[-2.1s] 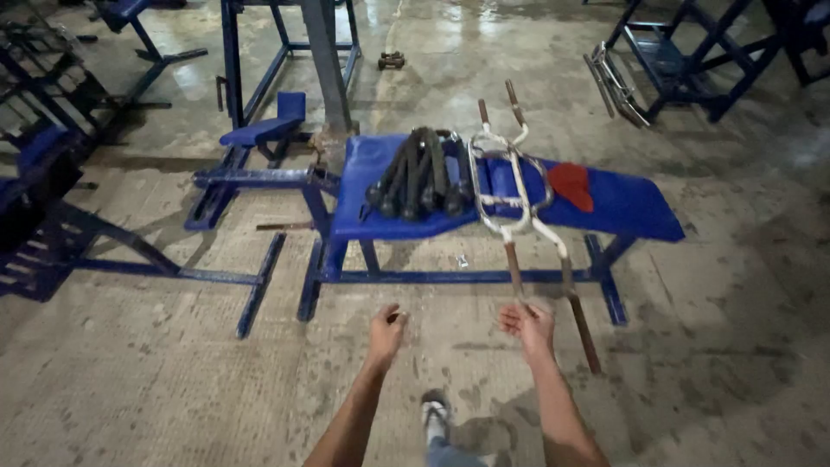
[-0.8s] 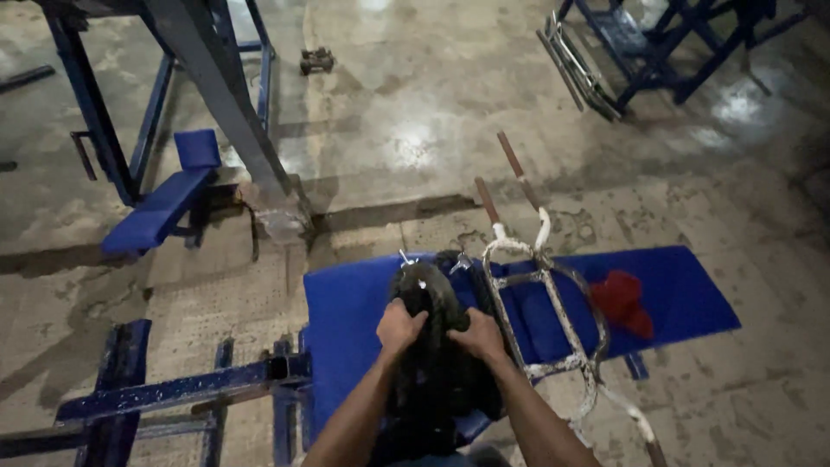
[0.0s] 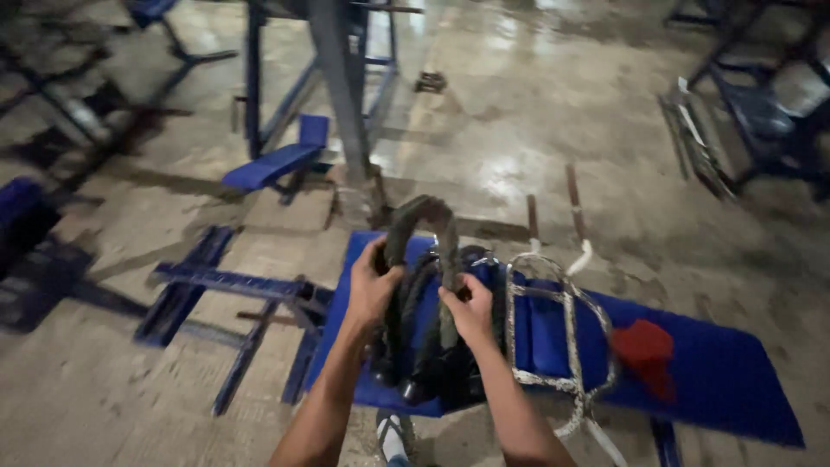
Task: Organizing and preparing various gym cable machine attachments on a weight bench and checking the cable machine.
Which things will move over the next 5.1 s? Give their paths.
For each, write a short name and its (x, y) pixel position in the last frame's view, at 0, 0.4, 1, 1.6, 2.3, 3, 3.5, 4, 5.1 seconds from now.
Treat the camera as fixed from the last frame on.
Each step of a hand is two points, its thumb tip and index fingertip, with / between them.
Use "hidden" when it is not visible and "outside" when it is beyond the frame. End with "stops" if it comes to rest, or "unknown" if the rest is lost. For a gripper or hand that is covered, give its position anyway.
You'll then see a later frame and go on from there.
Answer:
thick dark olive rope attachment: (423, 208) (330, 288) outside hidden hidden hidden hidden hidden hidden
left hand: (401, 266)/(394, 240) (328, 382)/(300, 349) outside unknown
right hand: (441, 291)/(446, 286) (392, 357)/(396, 346) outside unknown

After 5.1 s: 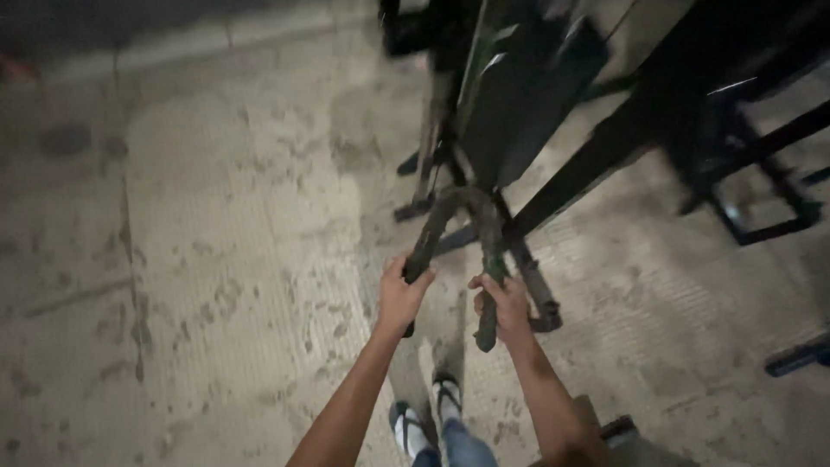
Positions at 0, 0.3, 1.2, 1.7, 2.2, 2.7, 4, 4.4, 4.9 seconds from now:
thick dark olive rope attachment: (462, 197) (435, 226) (446, 272) (291, 306) stops
black metal J-hook bracket: (694, 153) (694, 153) (694, 153) (694, 153) (694, 153) (694, 153) (403, 181) (418, 102) (401, 107)
left hand: (432, 274)/(419, 261) (404, 280)/(397, 268) (415, 299)/(411, 287) (412, 305)/(398, 286) (391, 340)/(379, 308) (373, 303)/(357, 266) (379, 153)/(379, 138) (500, 74)/(431, 77) (481, 88)/(439, 82)
right hand: (487, 278)/(477, 283) (443, 289)/(436, 294) (443, 317)/(446, 330) (443, 328)/(452, 321) (439, 344)/(459, 320) (441, 318)/(457, 293) (451, 143)/(442, 165) (450, 105)/(449, 139) (421, 109)/(416, 131)

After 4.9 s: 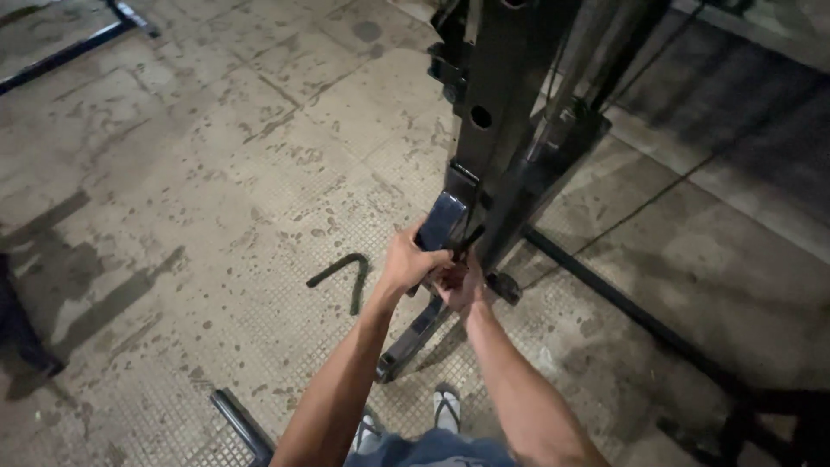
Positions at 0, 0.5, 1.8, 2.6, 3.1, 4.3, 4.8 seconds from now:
black metal J-hook bracket: (442, 223) (446, 224) (449, 229) (451, 255) (449, 264) (450, 257) (446, 269)
left hand: (446, 254)/(440, 227) (457, 254)/(437, 221) (447, 231)/(434, 219) (429, 229)/(445, 239) (423, 237)/(444, 247) (423, 268)/(451, 279) (428, 282)/(460, 297)
right hand: (473, 246)/(450, 249) (479, 247)/(457, 237) (525, 258)/(505, 265) (516, 240)/(510, 250) (514, 255)/(501, 262) (493, 278)/(465, 283) (481, 287)/(457, 291)

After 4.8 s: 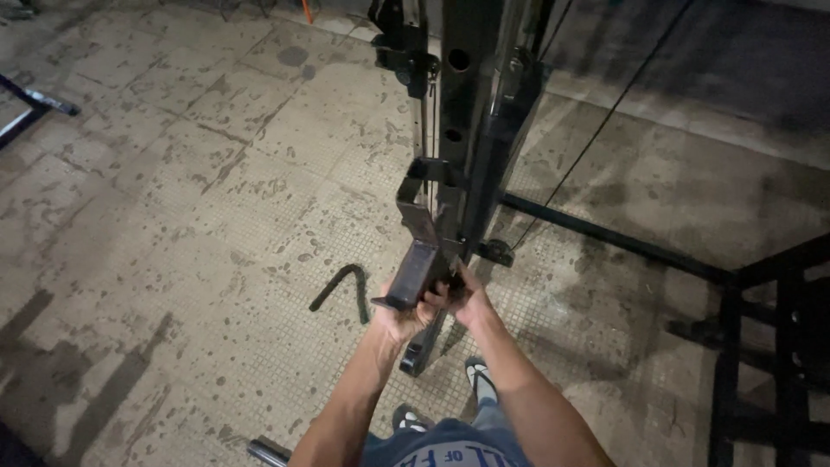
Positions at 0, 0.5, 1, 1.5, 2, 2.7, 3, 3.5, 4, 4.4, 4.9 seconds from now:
black metal J-hook bracket: (420, 252) (426, 237) (424, 245) (430, 238) (433, 231) (418, 244) (419, 238) (415, 236) (408, 251) (399, 253) (399, 253)
left hand: (406, 266)/(439, 270) (417, 255)/(445, 254) (417, 261)/(449, 263) (426, 252)/(455, 254) (428, 244)/(453, 248) (424, 259)/(447, 264) (416, 251)/(439, 252) (430, 245)/(434, 237) (424, 267)/(423, 251) (401, 222)/(379, 209) (400, 208)/(384, 194)
right hand: (457, 259)/(437, 269) (467, 248)/(454, 247) (470, 241)/(455, 250) (482, 243)/(476, 256) (498, 240)/(471, 241) (486, 237)/(462, 240) (485, 233)/(464, 236) (479, 233)/(464, 232) (470, 246)/(455, 249) (463, 240)/(432, 257) (465, 243)/(431, 257)

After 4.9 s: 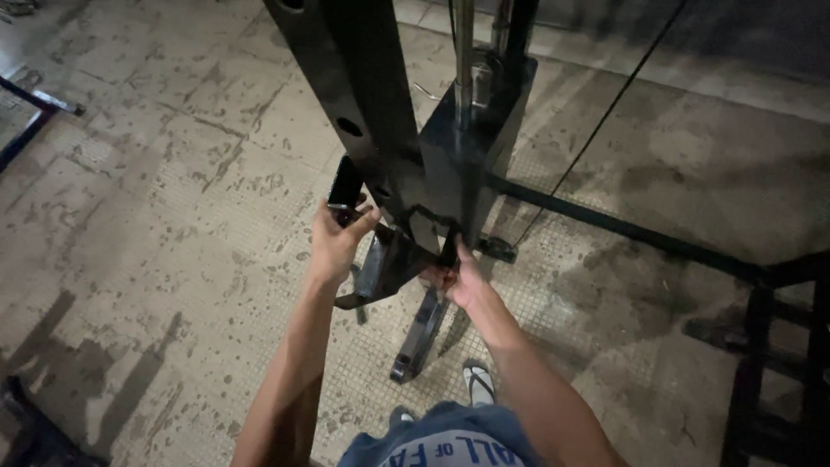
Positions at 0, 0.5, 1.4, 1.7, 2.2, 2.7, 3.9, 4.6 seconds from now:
black metal J-hook bracket: (388, 253) (389, 264) (414, 263) (414, 263) (419, 268) (415, 268) (389, 270) (511, 162)
left hand: (375, 212)/(360, 198) (368, 222)/(358, 209) (402, 212)/(396, 200) (393, 208)/(390, 200) (399, 217)/(396, 208) (391, 216)/(391, 201) (350, 231)/(342, 209) (241, 224)/(251, 219)
right hand: (460, 234)/(427, 250) (466, 247)/(433, 267) (488, 268)/(457, 279) (494, 274)/(470, 283) (494, 274)/(473, 280) (489, 268)/(467, 276) (416, 266)/(406, 285) (385, 229)/(372, 234)

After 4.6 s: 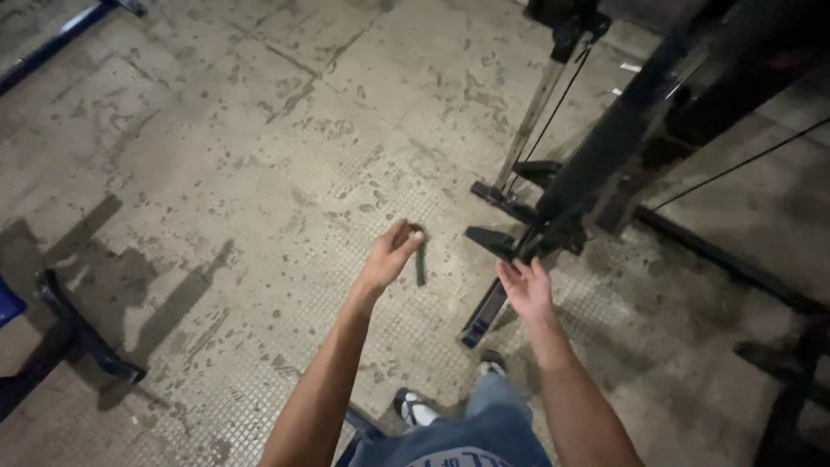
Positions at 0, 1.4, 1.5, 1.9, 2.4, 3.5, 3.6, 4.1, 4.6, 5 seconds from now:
thick dark olive rope attachment: (416, 230) (416, 230) (416, 230) (499, 163) (491, 105) (311, 33) (303, 21) outside outside outside
left hand: (418, 236)/(413, 222) (440, 203)/(442, 178) (444, 206)/(447, 183) (435, 208)/(448, 194) (431, 179)/(438, 168) (364, 156)/(368, 139) (365, 152)/(369, 136) (365, 130)/(365, 115) (422, 97)/(434, 75) (492, 116)/(496, 86)
right hand: (536, 257)/(515, 255) (468, 224)/(483, 234) (467, 231)/(485, 240) (458, 248)/(470, 257) (455, 226)/(468, 232) (407, 193)/(433, 192) (406, 189)/(432, 190) (409, 179)/(442, 178) (480, 171)/(504, 176) (534, 164)/(550, 173)

